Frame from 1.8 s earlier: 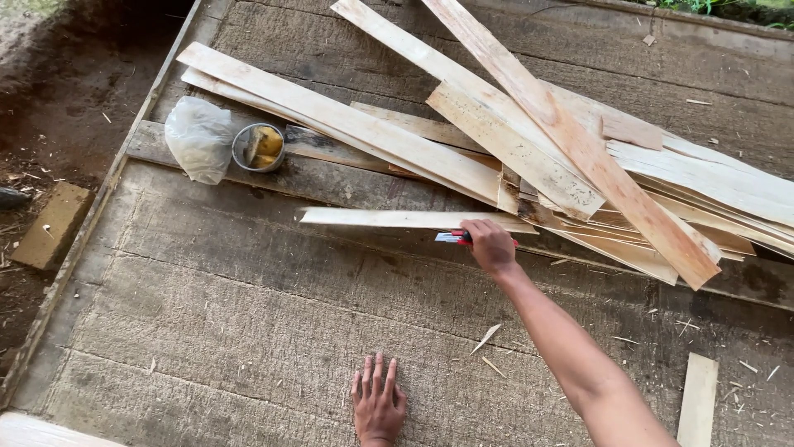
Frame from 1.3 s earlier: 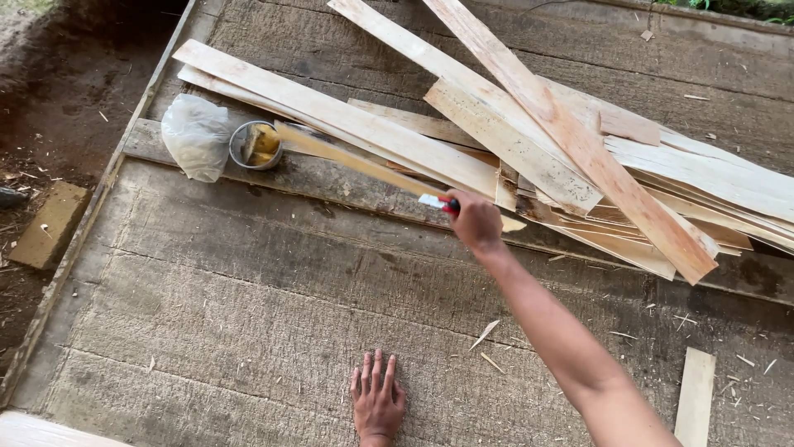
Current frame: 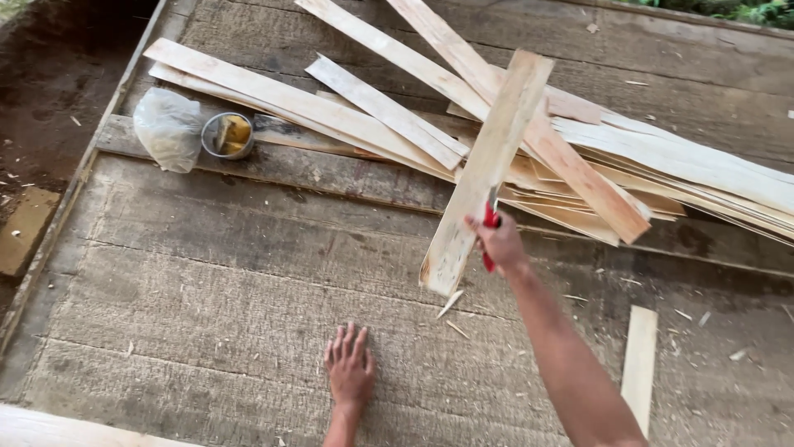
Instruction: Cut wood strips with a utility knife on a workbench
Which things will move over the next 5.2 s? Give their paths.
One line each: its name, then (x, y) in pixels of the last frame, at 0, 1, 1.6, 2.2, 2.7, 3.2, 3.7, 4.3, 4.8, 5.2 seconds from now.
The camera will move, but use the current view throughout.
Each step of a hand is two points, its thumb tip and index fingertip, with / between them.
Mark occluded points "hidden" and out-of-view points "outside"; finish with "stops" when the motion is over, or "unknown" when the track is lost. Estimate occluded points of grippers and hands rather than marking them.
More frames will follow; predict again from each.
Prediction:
red utility knife: (491, 226) outside outside (571, 432) (698, 412) (565, 373) (642, 428) (572, 345) (546, 364) (603, 437)
speckled yellowish wood strip: (486, 174) (477, 294) (500, 323) (510, 351) (462, 342) (426, 302) (400, 307) (402, 311) (492, 338) (573, 401)
short pale wood strip: (638, 371) (638, 371) (638, 371) (638, 371) (638, 371) (638, 371) (632, 366) (532, 260) (466, 162) (466, 162)
thin curved wood sliver: hidden hidden (495, 377) (507, 385) (701, 309) (539, 300) (418, 293) stops
left hand: (372, 353)/(364, 328) (484, 434)/(474, 408) outside/(475, 417) outside/(482, 436) outside/(443, 443) (435, 440)/(423, 409) (415, 410)/(404, 389) (415, 416)/(404, 398) (445, 446)/(440, 413) (456, 446)/(460, 435)
right hand: (467, 218)/(474, 232) outside outside (544, 423)/(547, 427) (701, 381)/(694, 382) (540, 371)/(541, 378) (620, 422)/(646, 430) (552, 339)/(559, 338) (519, 349)/(519, 335) (590, 407)/(589, 404)

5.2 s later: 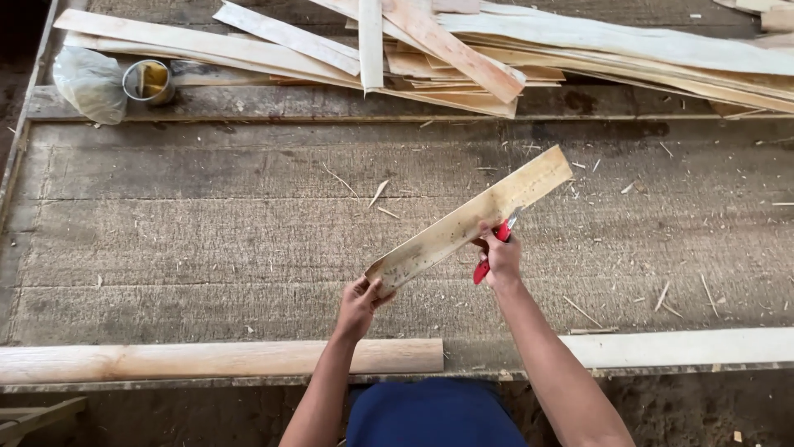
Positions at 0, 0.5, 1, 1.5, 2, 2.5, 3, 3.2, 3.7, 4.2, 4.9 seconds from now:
red utility knife: (496, 246) (540, 308) (607, 347) (569, 359) (556, 341) (555, 344) (551, 335) (551, 335) (561, 340) (558, 333) (534, 344)
speckled yellowish wood strip: (469, 223) (515, 279) (499, 311) (551, 284) (515, 314) (516, 341) (509, 333) (513, 335) (531, 339) (547, 337) (548, 341)
left hand: (381, 280)/(385, 274) (397, 291)/(410, 286) (383, 318)/(392, 314) (448, 358)/(444, 351) (462, 342)/(459, 322) (444, 300)/(442, 290) (446, 301)/(446, 297) (444, 304)/(444, 301) (429, 304)/(434, 299) (427, 323)/(428, 314) (442, 339)/(434, 328)
right hand: (481, 223)/(484, 227) (525, 285)/(527, 283) (619, 316)/(609, 318) (562, 332)/(553, 320) (533, 345)/(538, 341) (542, 353)/(536, 340) (545, 343)/(539, 331) (545, 343)/(539, 330) (551, 349)/(545, 336) (533, 343)/(538, 323) (529, 364)/(522, 328)

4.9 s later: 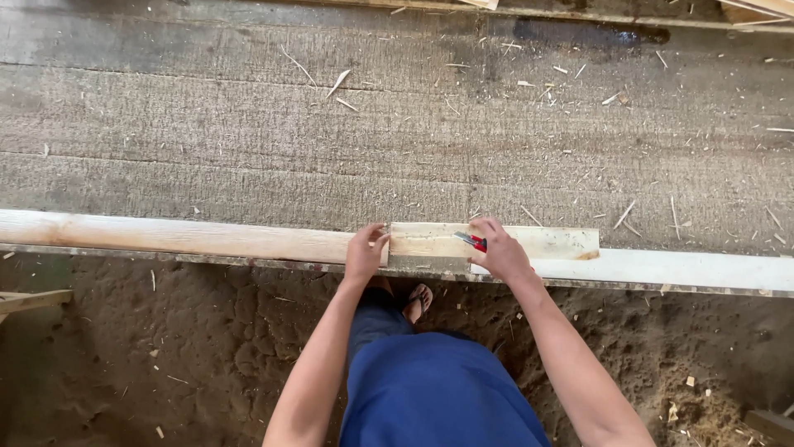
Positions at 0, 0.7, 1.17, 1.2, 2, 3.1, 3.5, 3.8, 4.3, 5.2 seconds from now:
red utility knife: (478, 243) (466, 254) (507, 250) (508, 251) (501, 254) (494, 247) (493, 246) (493, 247) (491, 247) (495, 270)
speckled yellowish wood strip: (494, 242) (485, 256) (482, 256) (483, 257) (486, 255) (485, 250) stops
left hand: (389, 236)/(383, 226) (380, 259)/(380, 252) (391, 266)/(391, 240) (391, 267)/(392, 237) (402, 268)/(404, 235) (402, 261)/(405, 232) (401, 260)/(404, 231) (400, 257)/(405, 231) (436, 271)/(446, 251) (430, 273)/(445, 258)
right hand: (470, 262)/(468, 228) (460, 277)/(460, 242) (495, 264)/(498, 242) (496, 266)/(500, 243) (489, 273)/(493, 243) (485, 269)/(484, 238) (485, 269)/(484, 237) (484, 268)/(484, 237) (483, 269)/(483, 238) (485, 276)/(491, 274)

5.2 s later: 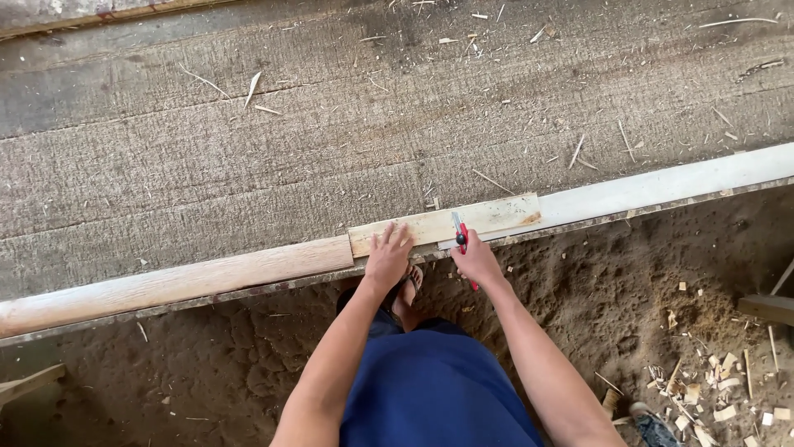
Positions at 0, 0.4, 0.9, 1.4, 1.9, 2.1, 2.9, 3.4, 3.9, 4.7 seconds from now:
red utility knife: (463, 242) (454, 237) (444, 233) (442, 233) (443, 232) (441, 232) (444, 236) (444, 244) (445, 252) (454, 254)
left hand: (402, 261)/(412, 241) (402, 260)/(412, 242) (402, 260)/(412, 241) (403, 262)/(412, 242) (404, 261)/(412, 242) (404, 261)/(412, 242) (404, 262)/(412, 242) (404, 261)/(412, 239) (402, 255)/(413, 241) (408, 235)/(414, 205)
right hand: (454, 251)/(460, 246) (451, 252)/(453, 247) (443, 250)/(445, 245) (438, 250)/(443, 246) (441, 249)/(444, 244) (438, 249)/(442, 244) (445, 251)/(448, 244) (446, 266)/(449, 254) (448, 272)/(451, 263) (441, 259)/(449, 259)

